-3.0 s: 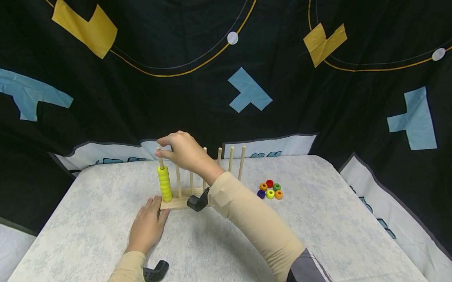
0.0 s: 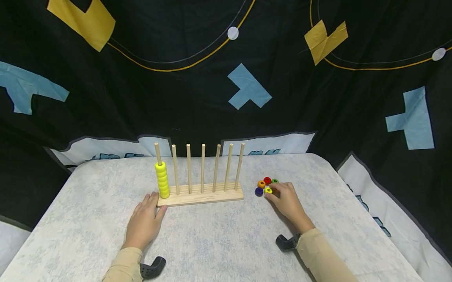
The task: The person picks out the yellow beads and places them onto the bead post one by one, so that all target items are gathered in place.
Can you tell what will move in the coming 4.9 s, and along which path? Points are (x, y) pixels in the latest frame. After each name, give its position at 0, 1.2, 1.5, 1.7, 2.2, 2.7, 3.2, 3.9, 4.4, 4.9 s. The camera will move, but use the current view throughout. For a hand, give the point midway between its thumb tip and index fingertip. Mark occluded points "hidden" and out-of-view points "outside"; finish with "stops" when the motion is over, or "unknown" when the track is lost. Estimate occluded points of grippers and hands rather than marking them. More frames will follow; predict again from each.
yellow bead: (268, 190) (264, 150) (252, 135) (240, 130) (211, 125) (182, 129) (160, 137) (154, 141) stops
right hand: (261, 189) (255, 150) (245, 135) (232, 130) (204, 127) (174, 132) (153, 140) (148, 143) stops

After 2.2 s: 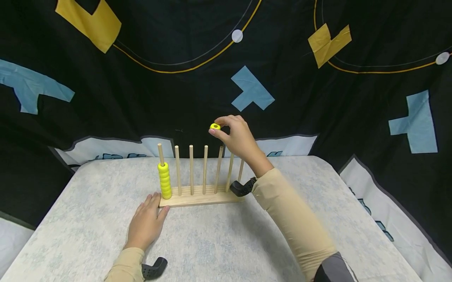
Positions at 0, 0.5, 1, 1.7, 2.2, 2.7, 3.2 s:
yellow bead: (215, 127) (186, 130) (164, 138) (158, 142) stops
right hand: (207, 128) (177, 133) (157, 141) (151, 144) stops

